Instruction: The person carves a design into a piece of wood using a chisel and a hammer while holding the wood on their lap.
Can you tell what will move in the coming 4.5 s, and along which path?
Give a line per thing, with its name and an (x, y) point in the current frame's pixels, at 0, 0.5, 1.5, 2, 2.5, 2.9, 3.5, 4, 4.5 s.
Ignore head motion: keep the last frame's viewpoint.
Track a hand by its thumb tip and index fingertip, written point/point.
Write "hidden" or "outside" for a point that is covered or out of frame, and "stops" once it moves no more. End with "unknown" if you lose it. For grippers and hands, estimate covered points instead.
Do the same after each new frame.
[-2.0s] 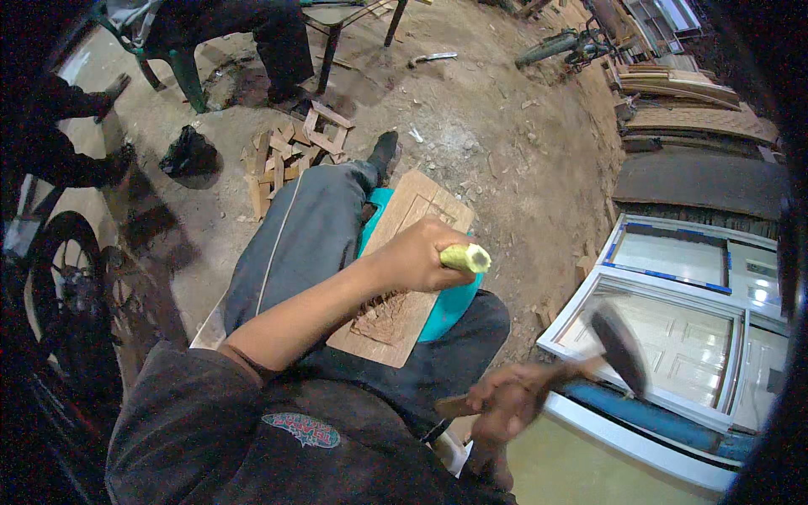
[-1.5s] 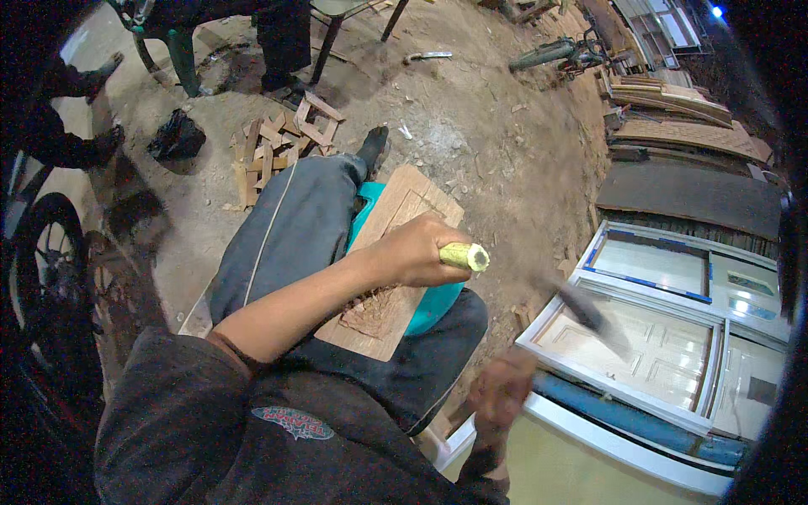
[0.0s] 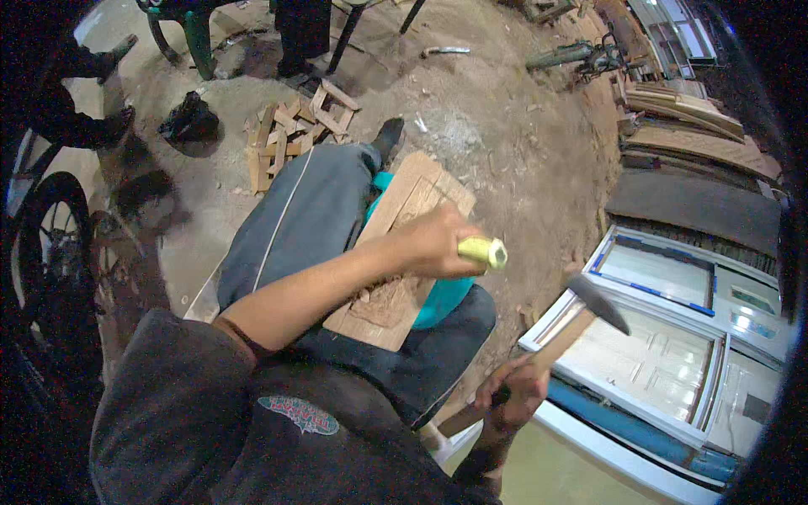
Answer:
chisel with yellow handle: (463, 249) (446, 216) (425, 172) (390, 158) (407, 176) (423, 199) (426, 213) (427, 205) (415, 204)
hammer with wooden handle: (555, 347) (565, 340) (469, 321) (450, 315) (451, 313) (450, 314) (451, 315) (445, 319) (436, 314)
left hand: (478, 269)/(471, 256) (471, 235)/(464, 227) (457, 183)/(443, 187) (420, 134)/(399, 156) (442, 161)/(425, 173) (459, 199)/(440, 211) (463, 212)/(446, 217) (461, 205)/(446, 213) (452, 203)/(438, 206)
right hand: (525, 370)/(515, 363) (530, 370)/(520, 357) (457, 345)/(451, 354) (444, 336)/(443, 346) (444, 335)/(444, 343) (443, 337)/(446, 344) (442, 341)/(447, 343) (441, 343)/(447, 346) (434, 343)/(439, 346)

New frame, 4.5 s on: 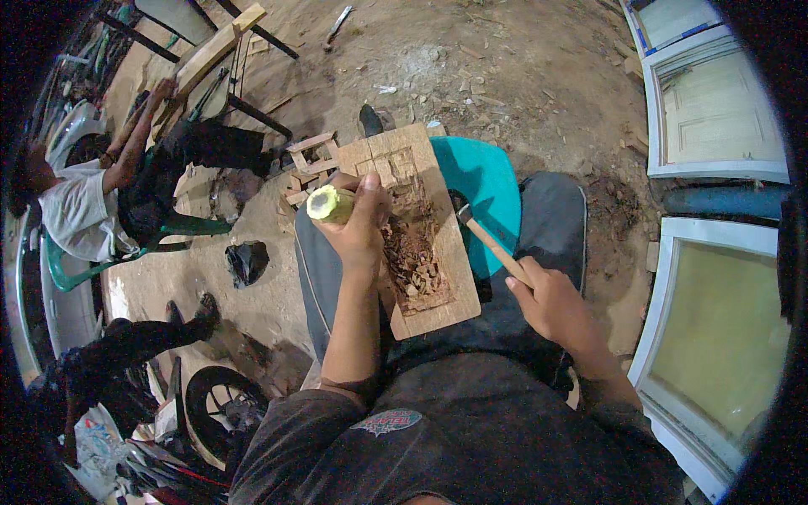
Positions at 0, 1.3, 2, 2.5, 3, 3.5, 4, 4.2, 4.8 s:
chisel with yellow handle: (341, 212) (382, 194) (418, 196) (418, 192) (421, 193) (422, 193) (420, 196) (423, 198) (409, 193)
hammer with wooden handle: (497, 251) (512, 237) (537, 226) (551, 206) (580, 201) (550, 229) (513, 227) (559, 222) (508, 232)
left hand: (369, 175)/(366, 188) (420, 168)/(411, 183) (451, 198)/(443, 184) (450, 193)/(440, 180) (453, 197)/(443, 179) (453, 195)/(444, 187) (454, 199)/(447, 185) (454, 198)/(446, 185) (442, 196)/(438, 181)
right hand: (514, 281)/(526, 277) (525, 269)/(530, 266) (541, 267)/(538, 251) (554, 241)/(562, 244) (563, 250)/(563, 247) (545, 261)/(554, 262) (541, 259)/(552, 257) (545, 263)/(556, 260) (521, 268)/(533, 255)

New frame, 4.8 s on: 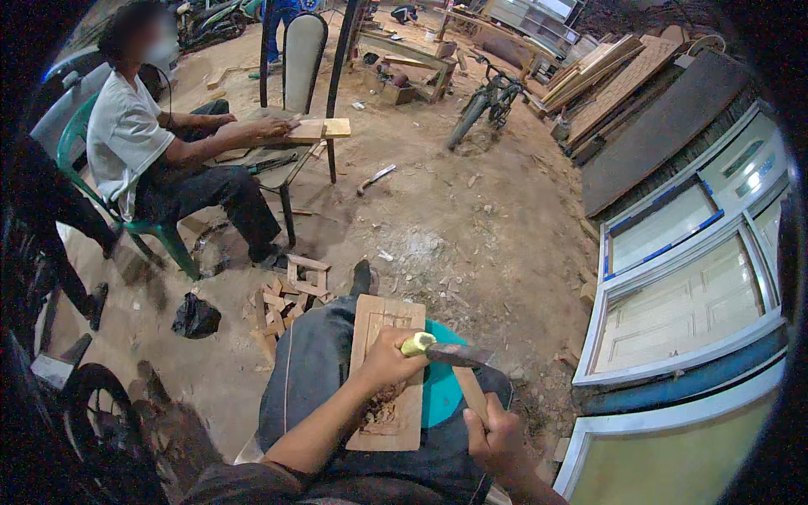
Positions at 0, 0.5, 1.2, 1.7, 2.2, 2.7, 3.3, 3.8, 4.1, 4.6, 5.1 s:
chisel with yellow handle: (409, 347) (414, 350) (417, 350) (413, 347) (383, 333) (383, 332) (364, 316) (371, 324) (365, 325) (383, 332) (390, 326)
hammer with wooden handle: (471, 390) (599, 394) (508, 391) (474, 402) (445, 407) (449, 404) (453, 405) (456, 402) (458, 402) (453, 406) (449, 404)
left hand: (431, 358)/(431, 348) (437, 358)/(433, 347) (437, 354)/(432, 348) (437, 350)/(428, 353) (402, 314)/(399, 319) (407, 319)/(401, 330) (387, 305)/(381, 311) (390, 312)/(381, 322) (390, 312)/(383, 326) (408, 319)/(400, 329) (412, 319)/(405, 328)
right hand: (474, 412)/(482, 408) (556, 415)/(545, 400) (483, 417)/(497, 406) (465, 422)/(465, 430) (446, 425)/(453, 433) (451, 422)/(460, 429) (453, 422)/(464, 429) (457, 420)/(469, 429) (457, 421)/(466, 425) stops

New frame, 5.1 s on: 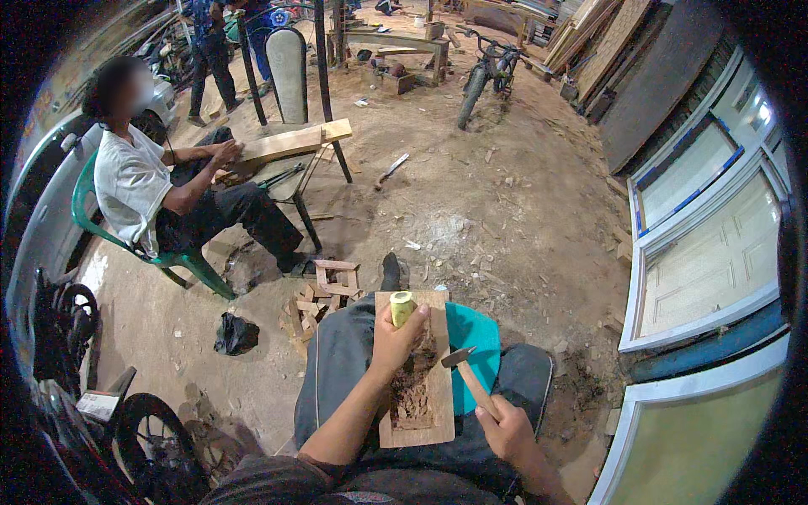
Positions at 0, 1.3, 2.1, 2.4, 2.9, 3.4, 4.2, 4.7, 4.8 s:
chisel with yellow handle: (403, 317) (412, 336) (408, 331) (403, 343) (410, 339) (401, 333) (401, 331) (403, 344) (413, 338)
left hand: (423, 306)/(418, 316) (436, 328)/(426, 331) (432, 325)/(426, 329) (433, 337)/(423, 339) (435, 333)/(426, 341) (427, 326)/(419, 332) (425, 324)/(418, 329) (431, 334)/(422, 341) (436, 331)/(427, 339)

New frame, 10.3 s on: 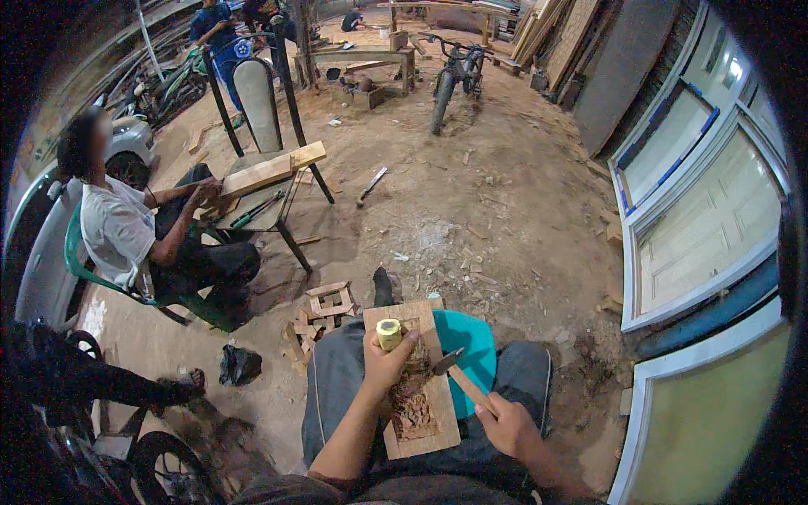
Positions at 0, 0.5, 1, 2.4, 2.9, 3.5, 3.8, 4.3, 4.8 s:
left hand: (415, 331)/(407, 340) (414, 332)/(407, 341) (412, 340)/(405, 348) (412, 339)/(406, 347) (408, 337)/(401, 347) (415, 332)/(410, 339) (411, 331)/(406, 339) (413, 338)/(406, 344) (426, 344)/(415, 348)

